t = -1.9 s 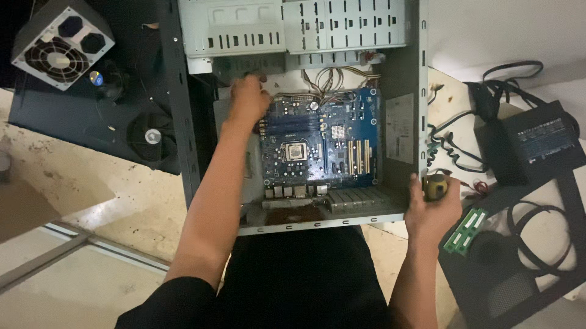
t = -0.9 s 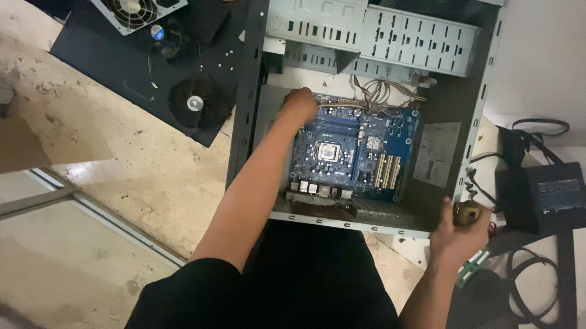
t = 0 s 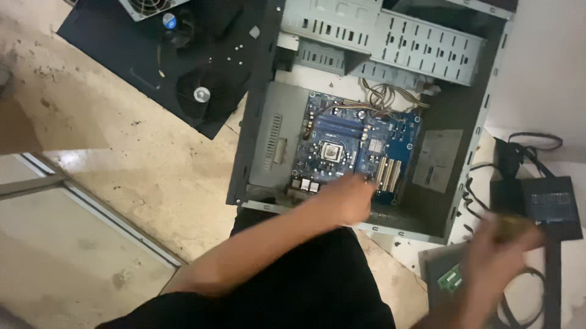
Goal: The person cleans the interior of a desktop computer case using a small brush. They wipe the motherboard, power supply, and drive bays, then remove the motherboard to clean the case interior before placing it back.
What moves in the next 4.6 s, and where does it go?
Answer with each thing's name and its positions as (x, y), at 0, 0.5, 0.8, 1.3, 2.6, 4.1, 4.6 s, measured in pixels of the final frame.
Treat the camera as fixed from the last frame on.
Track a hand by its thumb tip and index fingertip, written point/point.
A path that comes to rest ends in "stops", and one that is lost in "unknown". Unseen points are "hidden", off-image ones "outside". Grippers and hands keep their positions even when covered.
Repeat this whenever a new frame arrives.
yellow-handled screwdriver: (508, 228) (379, 127) (328, 110) (329, 109) (325, 114) (317, 104) (309, 107)
left hand: (355, 202)/(364, 196) (250, 147)/(238, 122) (255, 145)/(243, 118) (254, 142)/(246, 119) (253, 144)/(245, 119) (330, 110)/(319, 96) (333, 110)/(329, 105)
right hand: (491, 215)/(513, 219) (382, 132)/(388, 112) (325, 114)/(335, 96) (324, 113)/(332, 97) (319, 119)/(325, 104) (314, 123)/(325, 95) (306, 128)/(313, 111)

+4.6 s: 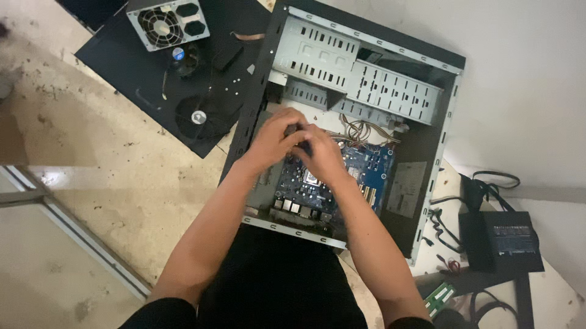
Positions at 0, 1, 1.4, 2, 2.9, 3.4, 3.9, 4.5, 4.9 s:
yellow-handled screwdriver: (293, 131) (304, 127) (305, 129) (306, 127) (298, 136) (301, 136) (303, 137) (298, 133) (298, 134)
left hand: (312, 133)/(309, 129) (312, 133)/(314, 117) (313, 134)/(318, 121) (310, 132)/(315, 118) (319, 142)/(308, 127) (317, 147)/(309, 126) (317, 145)/(315, 125) (317, 144)/(309, 124) (314, 145)/(309, 126)
right hand: (290, 150)/(297, 136) (303, 143)/(304, 138) (303, 137)/(298, 128) (300, 141)/(305, 127) (299, 147)/(303, 136) (299, 145)/(303, 136) (298, 142)/(298, 131) (299, 151)/(298, 128) (300, 148)/(300, 130)

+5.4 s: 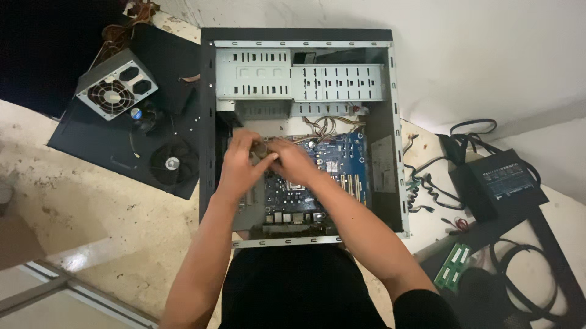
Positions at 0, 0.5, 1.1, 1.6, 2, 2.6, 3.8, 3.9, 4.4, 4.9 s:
yellow-handled screwdriver: (260, 150) (266, 150) (271, 146) (275, 141) (277, 144) (267, 142) (259, 141) (258, 141) (240, 141) (229, 143)
left hand: (275, 154)/(262, 136) (279, 155)/(270, 136) (259, 143)/(255, 131) (246, 149)/(253, 141) (246, 150)/(252, 142) (246, 149)/(252, 144) (258, 149)/(257, 128) (258, 147)/(255, 127) (241, 143)/(227, 125) (231, 144)/(207, 131)
right hand: (268, 161)/(265, 155) (271, 161)/(266, 160) (273, 159)/(275, 161) (271, 158)/(276, 164) (274, 157)/(280, 163) (270, 163)/(275, 166) (267, 159)/(266, 160) (264, 158)/(263, 159) (265, 162)/(262, 155) (303, 145)/(302, 142)

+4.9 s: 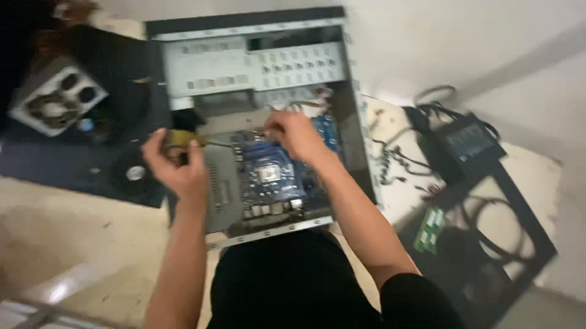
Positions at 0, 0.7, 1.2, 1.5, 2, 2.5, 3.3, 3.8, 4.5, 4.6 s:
yellow-handled screwdriver: (188, 140) (203, 145) (210, 146) (268, 153) (348, 142) (360, 141) (373, 139) (366, 138) (296, 134) (296, 135)
blue motherboard: (287, 168) (287, 168) (287, 168) (287, 168) (288, 167) (290, 161) (256, 143) (224, 142) (223, 155) (222, 153)
left hand: (191, 141)/(161, 130) (205, 150)/(182, 139) (215, 150)/(195, 131) (271, 162)/(261, 135) (260, 150)/(227, 129) (259, 142)/(247, 131) (232, 128)/(219, 107) (208, 118)/(188, 82) (193, 129)/(186, 112) (195, 127)/(184, 113)
right hand: (268, 133)/(267, 130) (384, 204)/(384, 203) (403, 185)/(406, 183) (309, 188)/(320, 149) (353, 164)/(352, 157) (361, 165)/(361, 159) (367, 164)/(366, 157) (361, 163)/(362, 155) (316, 134)/(316, 141) (315, 144)/(314, 141)

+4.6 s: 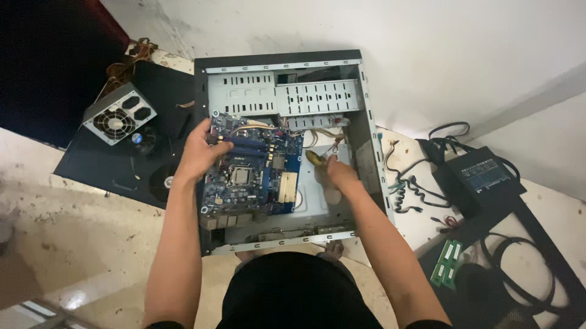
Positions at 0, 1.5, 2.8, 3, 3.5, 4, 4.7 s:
yellow-handled screwdriver: (317, 160) (321, 180) stops
blue motherboard: (252, 168) (262, 174) (262, 175) (261, 174) (262, 173) (262, 172) (260, 178)
bundle of multicolored case wires: (317, 137) (304, 133) (291, 127) (289, 125) (289, 127) (288, 125) (297, 129)
left hand: (232, 144)/(224, 132) (231, 139)/(223, 143) (226, 148)/(221, 144) (234, 146)/(229, 139) (229, 148)/(219, 144) (232, 148)/(225, 145) (236, 150)/(227, 137)
right hand: (334, 169)/(334, 167) (294, 133)/(324, 122) (297, 137)/(300, 135) (290, 132)/(299, 134) (294, 134)/(299, 129) (297, 136)/(297, 129) (302, 139)/(300, 134)

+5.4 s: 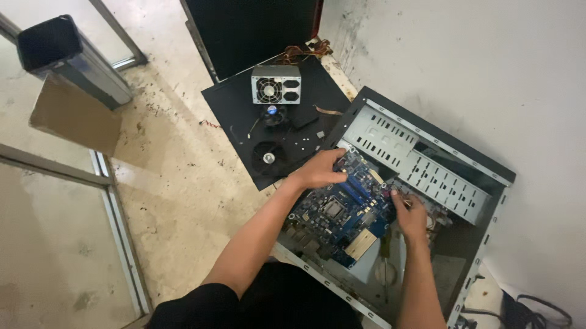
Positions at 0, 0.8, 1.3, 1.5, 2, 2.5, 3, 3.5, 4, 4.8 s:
blue motherboard: (341, 208) (340, 211) (342, 211) (341, 210) (342, 211) (342, 212) (342, 210) (353, 207) stops
bundle of multicolored case wires: (403, 200) (401, 203) (405, 204) (405, 204) (403, 204) (403, 207) (405, 205) (413, 202) (414, 207) (418, 203)
left hand: (350, 178)/(346, 149) (351, 178)/(346, 149) (353, 179)/(346, 157) (353, 179)/(347, 150) (349, 177)/(349, 150) (350, 178)/(349, 151) (349, 177)/(347, 150) (354, 181)/(342, 171) (344, 177)/(339, 152) (346, 175)/(342, 161)
right hand: (393, 191)/(401, 198) (397, 200)/(401, 206) (397, 199)/(399, 207) (400, 199)/(401, 208) (399, 203)/(402, 205) (399, 205)/(398, 203) (403, 205)/(404, 205) (410, 204)/(412, 208) (407, 205)/(412, 205) (415, 203)/(413, 204)

